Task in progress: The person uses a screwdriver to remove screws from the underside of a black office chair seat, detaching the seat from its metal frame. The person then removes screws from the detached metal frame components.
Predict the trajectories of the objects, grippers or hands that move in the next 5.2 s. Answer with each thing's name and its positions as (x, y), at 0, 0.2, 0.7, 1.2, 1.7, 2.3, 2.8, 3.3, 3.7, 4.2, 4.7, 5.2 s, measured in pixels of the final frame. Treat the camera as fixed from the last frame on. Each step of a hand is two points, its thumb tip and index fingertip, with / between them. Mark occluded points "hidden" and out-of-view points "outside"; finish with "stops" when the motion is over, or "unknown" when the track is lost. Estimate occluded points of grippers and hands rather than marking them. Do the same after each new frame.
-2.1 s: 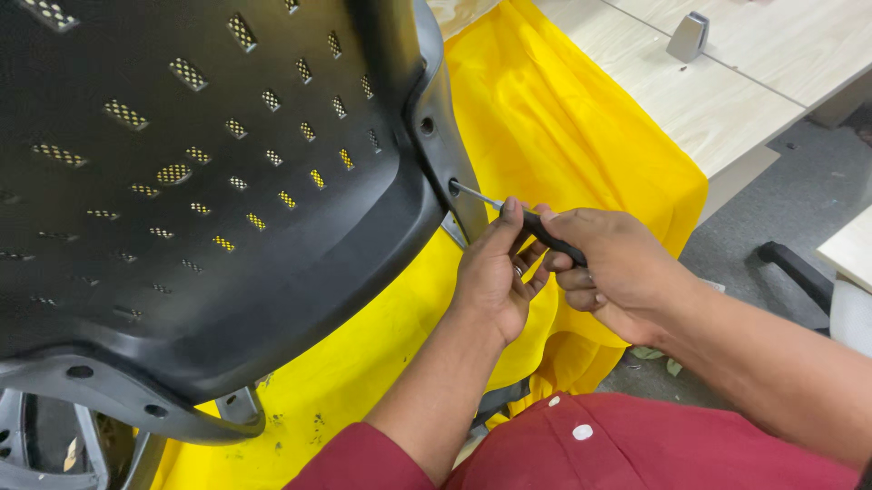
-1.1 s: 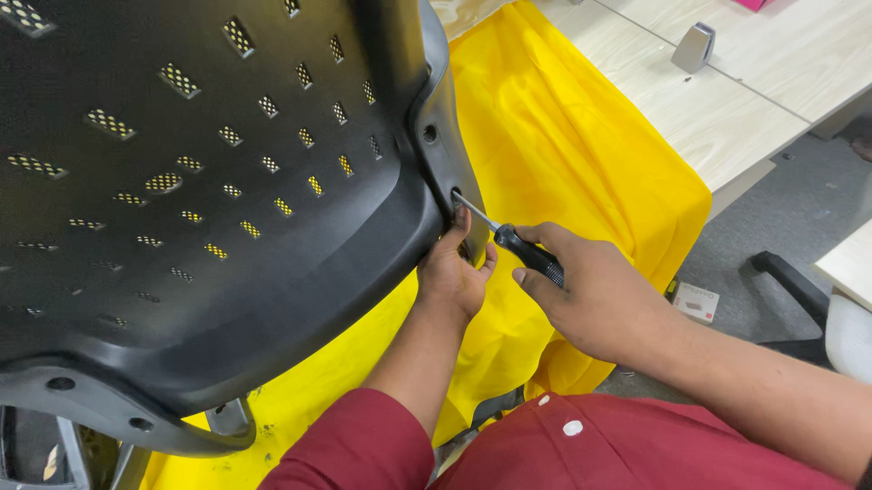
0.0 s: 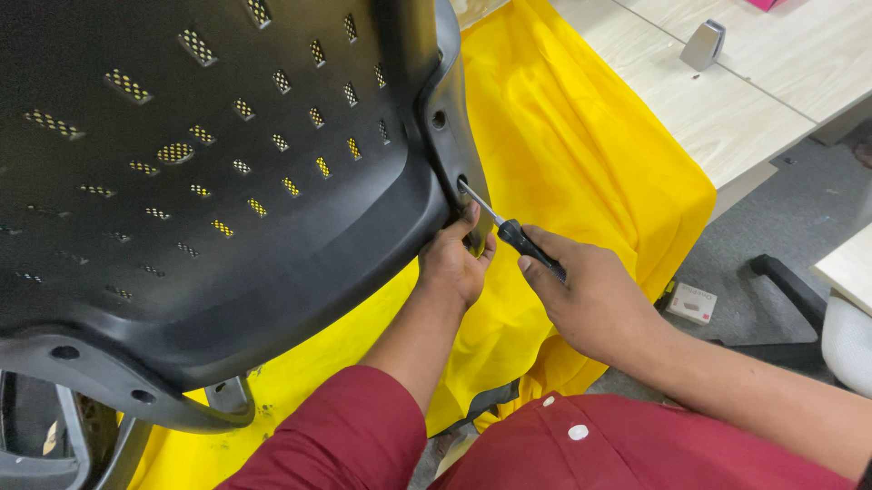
black-handled screwdriver: (512, 233) (512, 231) (515, 222) (515, 231) (526, 226) (519, 237) (523, 226) (510, 173) (504, 181) (500, 182) stops
left hand: (471, 206)/(463, 198) (471, 202)/(468, 196) (465, 202)/(465, 200) (475, 203)/(469, 196) (446, 204)/(459, 204) (444, 204)/(461, 207) (480, 216)/(482, 227) (478, 135)/(479, 127) (463, 153)/(458, 130) (463, 151)/(472, 138) (460, 147)/(471, 135) (463, 141)/(476, 134)
right hand: (526, 262)/(528, 235) (531, 244)/(506, 240) (528, 247)/(525, 218) (529, 246)/(514, 235) (543, 257)/(540, 224) (528, 257)/(531, 242) (536, 255)/(532, 234) (522, 210)/(527, 177) (517, 219)/(521, 188) (510, 223)/(516, 181) (511, 210)/(513, 190) (515, 174)/(509, 191)

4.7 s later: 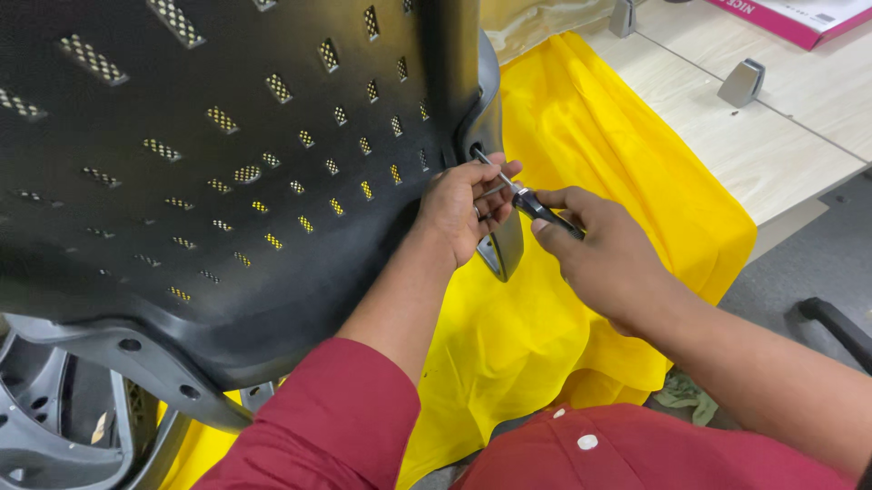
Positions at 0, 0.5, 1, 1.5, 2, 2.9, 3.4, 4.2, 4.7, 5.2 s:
black-handled screwdriver: (527, 201) (523, 199) (519, 190) (512, 192) (521, 197) (522, 197) (517, 193) (517, 183) (523, 190) (524, 188)
left hand: (490, 167)/(501, 156) (492, 162)/(505, 155) (495, 156)/(502, 156) (491, 158)/(502, 156) (499, 161)/(521, 158) (517, 178)/(527, 163) (502, 178)/(515, 165) (501, 174)/(516, 166) (505, 176)/(526, 173) (512, 168)/(520, 180)
right hand: (539, 231)/(541, 212) (545, 196)/(538, 212) (522, 218)/(530, 201) (523, 228)/(533, 206) (551, 194)/(535, 214) (540, 215)/(553, 220) (539, 202)/(532, 223) (534, 208)/(560, 220) (552, 190)/(539, 203) (545, 183)/(546, 221)

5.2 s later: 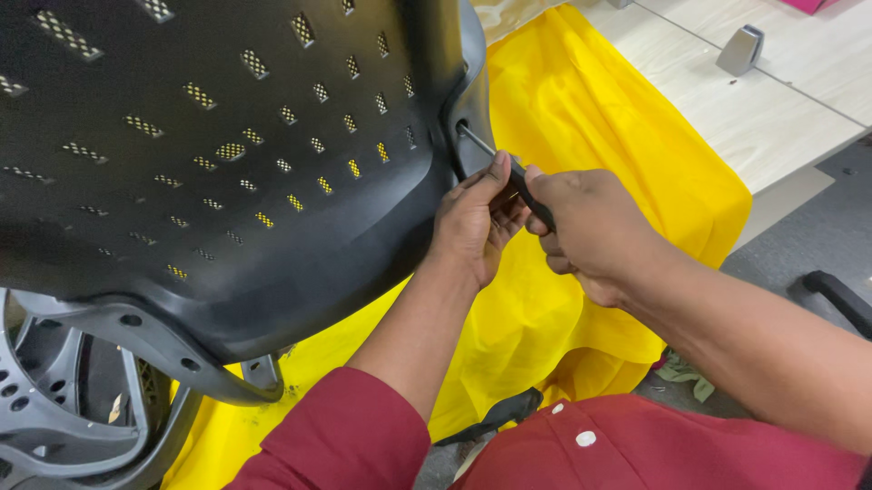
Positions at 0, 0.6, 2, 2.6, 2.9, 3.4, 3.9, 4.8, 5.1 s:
black-handled screwdriver: (514, 173) (510, 176) (510, 183) (533, 252) (525, 255) (532, 256) (533, 248) (532, 242) (532, 239)
left hand: (502, 153)/(512, 166) (488, 165)/(513, 161) (491, 179)/(511, 191) (506, 216)/(514, 212) (500, 219)/(509, 208) (505, 220)/(514, 208) (517, 222)/(544, 215) (529, 218)/(541, 218) (530, 226)/(541, 217)
right hand: (533, 168)/(535, 206) (519, 197)/(525, 199) (523, 202)/(521, 222) (545, 297)/(557, 279) (533, 291)/(542, 275) (542, 293)/(539, 279) (558, 258)/(552, 284) (556, 247)/(550, 274) (550, 252)/(546, 275)

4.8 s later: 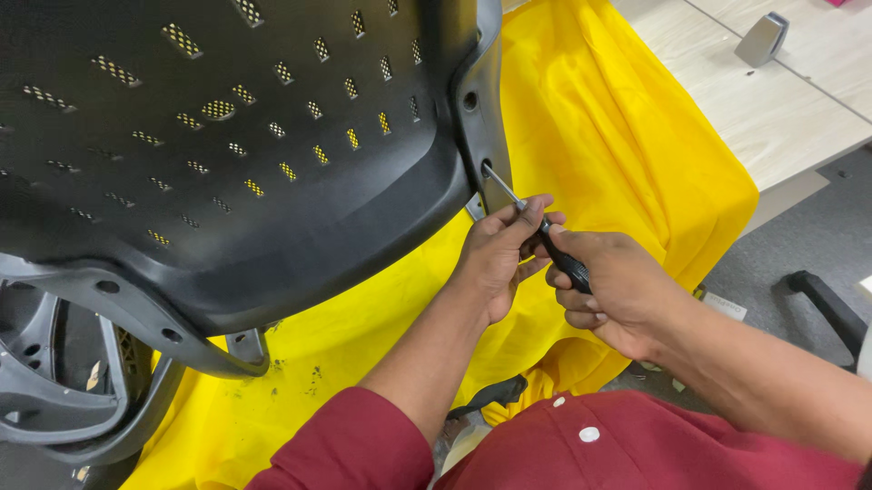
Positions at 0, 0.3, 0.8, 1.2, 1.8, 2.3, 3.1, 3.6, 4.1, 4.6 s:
black-handled screwdriver: (538, 227) (538, 224) (534, 225) (516, 268) (245, 370) (214, 351) (222, 349) (234, 345) (219, 354) (241, 352)
left hand: (538, 202)/(550, 203) (538, 210)/(550, 202) (541, 208)/(548, 221) (481, 245)/(495, 252) (209, 324)/(228, 300) (189, 296)/(215, 273) (146, 272)/(187, 253) (164, 269)/(202, 250) stops
right hand: (563, 234)/(554, 261) (556, 239)/(550, 262) (559, 223)/(543, 254) (528, 286)/(524, 309) (243, 416)/(258, 420) (188, 402)/(211, 397) (214, 392)/(247, 366) (228, 389)/(249, 374) (229, 378)/(222, 375) (250, 376)/(250, 375)

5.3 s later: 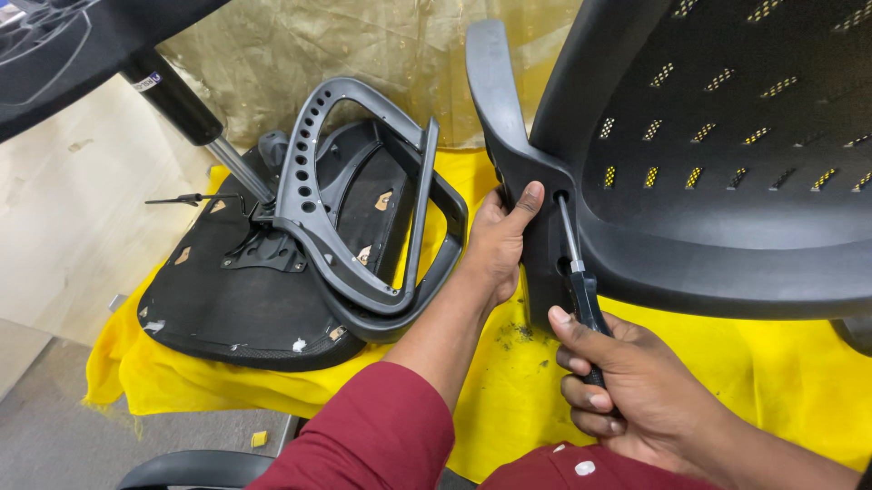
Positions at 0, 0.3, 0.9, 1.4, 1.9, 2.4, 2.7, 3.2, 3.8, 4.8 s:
black-handled screwdriver: (582, 286) (584, 292) (586, 294) (583, 285) (580, 285) (587, 290) (593, 294) (577, 340) (585, 356) (586, 349)
left hand: (537, 186)/(537, 181) (539, 187)/(540, 181) (542, 186)/(543, 180) (536, 186)/(538, 180) (536, 186)/(536, 182) (543, 207)/(540, 203) (544, 223)/(540, 215) (541, 224)/(535, 217) (575, 264)/(536, 237) (570, 261)/(538, 251)
right hand: (558, 307)/(580, 343) (565, 313)/(585, 353) (570, 303)/(560, 330) (566, 300)/(594, 355) (567, 315)/(569, 348) (593, 302)/(583, 340) (593, 300)/(588, 343) (558, 362)/(562, 389) (571, 368)/(573, 408) (577, 360)/(574, 389)

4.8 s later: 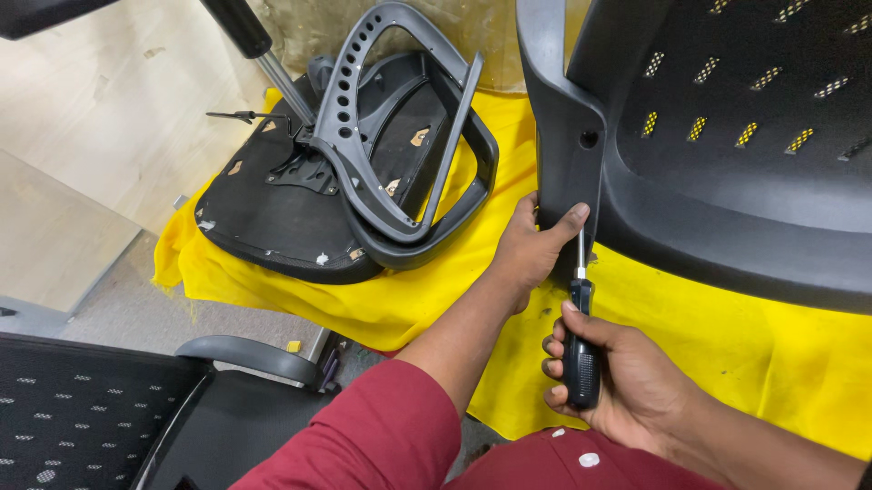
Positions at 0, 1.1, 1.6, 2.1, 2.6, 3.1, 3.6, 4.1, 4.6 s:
black-handled screwdriver: (582, 295) (600, 256) (583, 261) (558, 243) (558, 240) (560, 237) (580, 238) stops
left hand: (585, 208)/(557, 198) (586, 211)/(586, 222) (555, 183)/(525, 174) (546, 155)/(558, 156) (554, 156)/(564, 156) (556, 158)/(564, 155) (560, 161)/(565, 158) (561, 161)/(562, 160) (562, 164)/(557, 162)
right hand: (570, 305)/(562, 331) (611, 281)/(591, 270) (592, 288)/(588, 293) (554, 256)/(559, 261) (577, 257)/(561, 263) (569, 262)/(558, 262) (595, 254)/(580, 262) (593, 263)/(578, 274) (596, 251)/(573, 261)

